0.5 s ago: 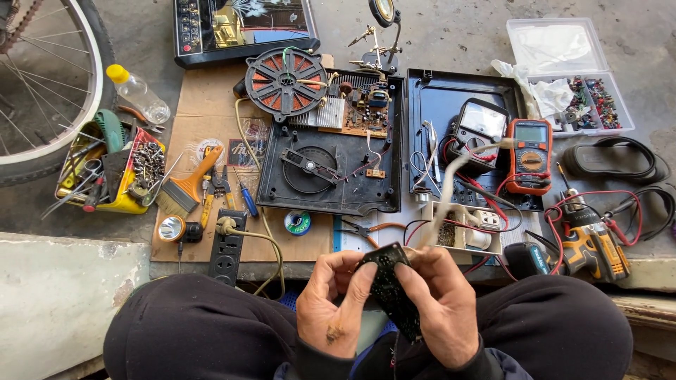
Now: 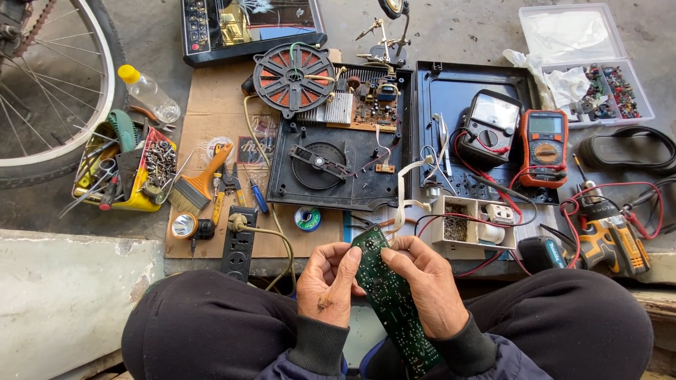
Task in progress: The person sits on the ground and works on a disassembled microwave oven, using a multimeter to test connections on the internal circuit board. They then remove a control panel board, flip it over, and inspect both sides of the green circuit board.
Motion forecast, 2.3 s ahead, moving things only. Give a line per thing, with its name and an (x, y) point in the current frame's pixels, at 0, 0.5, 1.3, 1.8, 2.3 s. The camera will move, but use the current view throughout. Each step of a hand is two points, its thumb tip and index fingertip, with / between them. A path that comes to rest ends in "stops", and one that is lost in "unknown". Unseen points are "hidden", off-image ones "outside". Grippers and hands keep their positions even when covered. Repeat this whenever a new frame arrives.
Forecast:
green circuit board with ribbon cables: (395, 303) (385, 262) (412, 258) (419, 253) (424, 247)
left hand: (356, 253)/(352, 250) (324, 247)/(320, 242) (341, 251)/(344, 243) (347, 254)/(347, 251) (350, 250)/(347, 250)
right hand: (385, 251)/(385, 256) (357, 288)/(367, 228) (396, 282)/(374, 231) (413, 280)/(377, 234) (422, 277)/(379, 234)

